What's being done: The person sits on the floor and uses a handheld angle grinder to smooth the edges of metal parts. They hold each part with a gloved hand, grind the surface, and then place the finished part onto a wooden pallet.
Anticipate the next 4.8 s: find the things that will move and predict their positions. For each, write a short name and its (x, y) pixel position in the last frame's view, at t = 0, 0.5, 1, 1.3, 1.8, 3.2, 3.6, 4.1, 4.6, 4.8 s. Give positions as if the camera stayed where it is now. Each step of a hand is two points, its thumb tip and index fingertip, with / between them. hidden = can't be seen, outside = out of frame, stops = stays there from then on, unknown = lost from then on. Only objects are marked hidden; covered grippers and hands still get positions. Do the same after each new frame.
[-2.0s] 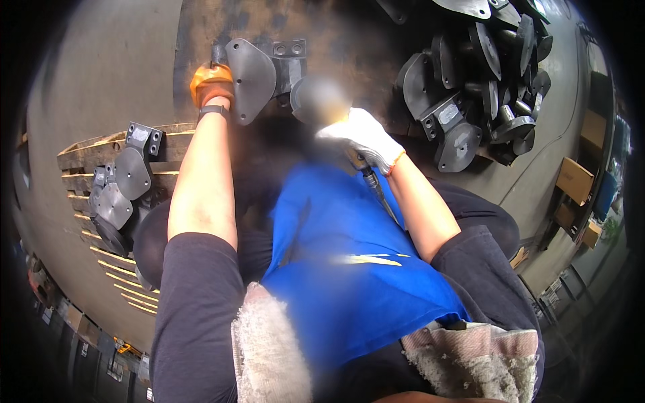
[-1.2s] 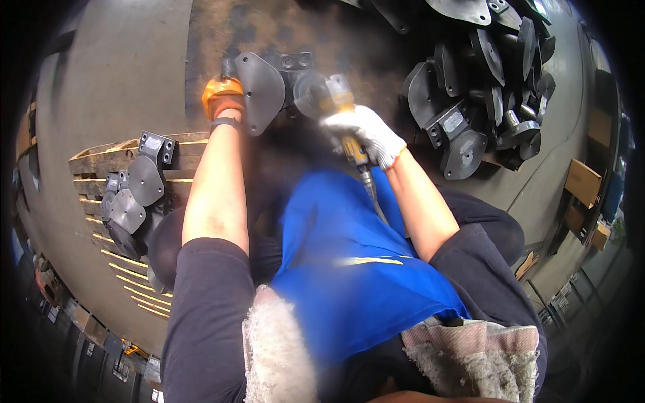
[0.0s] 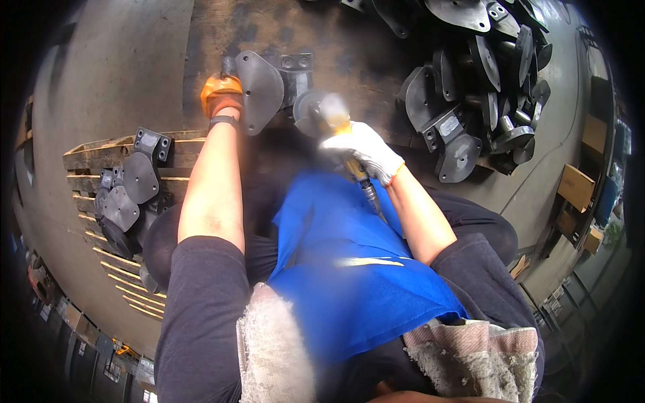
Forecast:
yellow angle grinder: (338, 127) (332, 121) (336, 120) (343, 139) (339, 132) (338, 129) (339, 119) (343, 110) (353, 113) (350, 108)
right hand: (325, 146)/(332, 150) (315, 138)/(321, 135) (320, 138)/(325, 139) (327, 155)/(333, 155) (324, 151)/(330, 153) (322, 145)/(325, 141) (323, 132)/(326, 134) (326, 123)/(330, 128) (335, 125)/(341, 130) (331, 122)/(337, 123)

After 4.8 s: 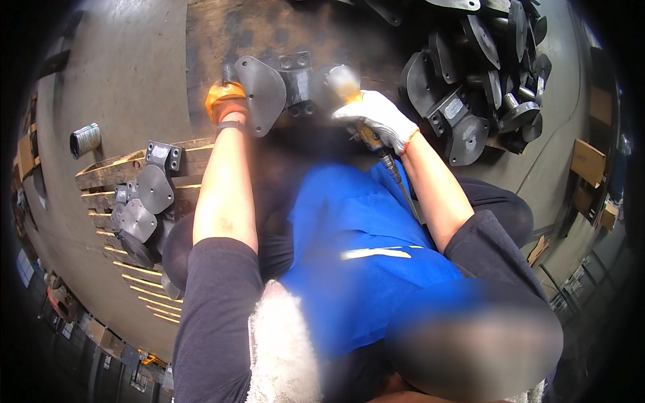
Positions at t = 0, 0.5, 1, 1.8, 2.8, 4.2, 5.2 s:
yellow angle grinder: (352, 101) (355, 112) (342, 120) (386, 114) (482, 163) (450, 145) (463, 170)
left hand: (231, 73)/(228, 83) (231, 74)/(227, 81) (231, 74)/(228, 82) (232, 74)/(227, 79) (148, 69)/(172, 72) (167, 112)/(189, 105) (246, 93)/(238, 90)
right hand: (335, 117)/(341, 117) (338, 132)/(348, 137) (332, 136)/(336, 138) (371, 131)/(372, 134) (474, 162)/(453, 154) (434, 160)/(412, 154) (453, 185)/(439, 168)

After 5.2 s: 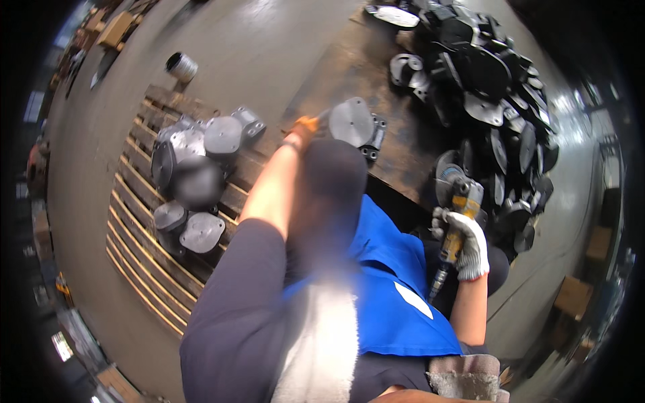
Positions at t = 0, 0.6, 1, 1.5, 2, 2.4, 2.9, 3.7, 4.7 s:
yellow angle grinder: (460, 210) (464, 191) (461, 184) (450, 175) (465, 192) (498, 221) (511, 253) (502, 258) (505, 241)
gray metal bracket with rounded plate: (357, 125) (351, 121) (177, 150) (143, 222) hidden hidden hidden hidden hidden
gray metal bracket with rounded plate: (461, 213) (461, 213) (461, 213) (461, 213) (461, 213) (461, 213) (461, 213) (455, 210) (329, 134)
left hand: (327, 123)/(318, 120) (344, 108)/(333, 107) (182, 128)/(175, 131) (128, 219)/(128, 223) (147, 107)/(143, 117) (338, 35)/(326, 44) (415, 144)/(403, 151) (435, 209)/(428, 209) (306, 93)/(304, 95)
right hand: (451, 215)/(443, 208) (456, 197)/(448, 193) (457, 186)/(450, 184) (442, 175)/(437, 175) (444, 181)/(438, 179) (490, 220)/(480, 211) (509, 250)/(503, 239) (499, 255)/(497, 245) (498, 237)/(489, 233)

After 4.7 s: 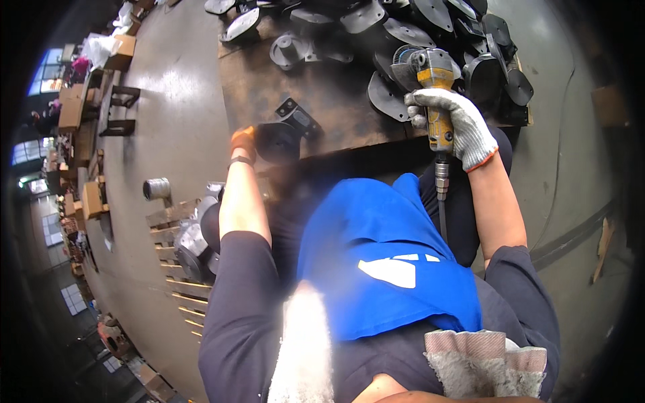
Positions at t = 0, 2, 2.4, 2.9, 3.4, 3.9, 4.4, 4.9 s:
yellow angle grinder: (435, 91) (376, 109) (356, 109) (352, 110) (359, 107) (361, 122) (356, 122) (352, 120)
gray metal bracket with rounded plate: (285, 135) (299, 113) stops
left hand: (252, 122)/(254, 124) (283, 105)/(279, 116) stops
right hand: (422, 95)/(414, 100) (368, 127)/(376, 129) (348, 126)/(352, 130) (343, 125)/(349, 127) (348, 121)/(355, 123) (352, 137)/(361, 138) (348, 137)/(356, 139) (342, 136)/(348, 138)

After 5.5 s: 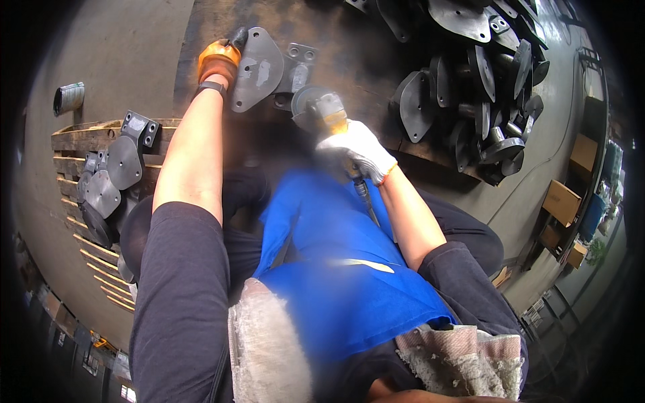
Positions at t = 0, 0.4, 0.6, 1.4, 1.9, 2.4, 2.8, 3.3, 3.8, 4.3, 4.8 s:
yellow angle grinder: (335, 125) (332, 126) (332, 128) (336, 124) (340, 123) (333, 123) (335, 118) (339, 120) (339, 117) (334, 113) (333, 111)
right hand: (320, 147)/(325, 144) (316, 149)/(325, 142) (317, 151)/(325, 143) (321, 144)/(326, 142) (324, 139)/(327, 140) (318, 143)/(323, 141) (317, 138)/(327, 137) (321, 135)/(330, 137) (321, 138)/(332, 140) (318, 131)/(325, 134) (317, 127)/(324, 131)

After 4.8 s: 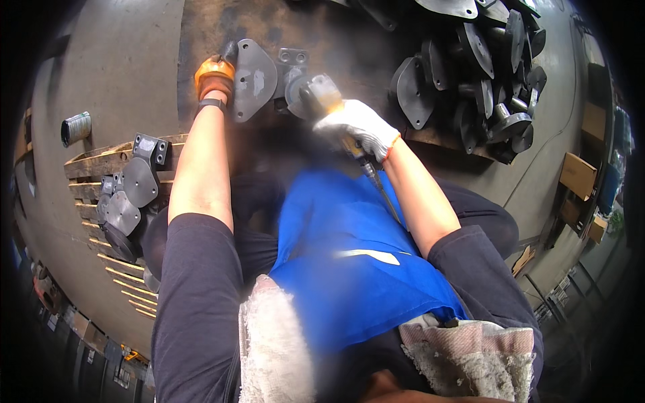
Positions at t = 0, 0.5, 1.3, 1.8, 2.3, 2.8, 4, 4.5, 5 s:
yellow angle grinder: (332, 109) (336, 100) (333, 108) (334, 114) (338, 125) (335, 124) (325, 120) (335, 126) (332, 122)
right hand: (318, 126)/(326, 129) (321, 113)/(329, 119) (317, 123)/(324, 127) (319, 129)/(324, 130) (326, 143)/(330, 142) (324, 143)/(328, 138) (312, 137)/(318, 139) (322, 145)/(327, 145) (319, 139)/(323, 140)

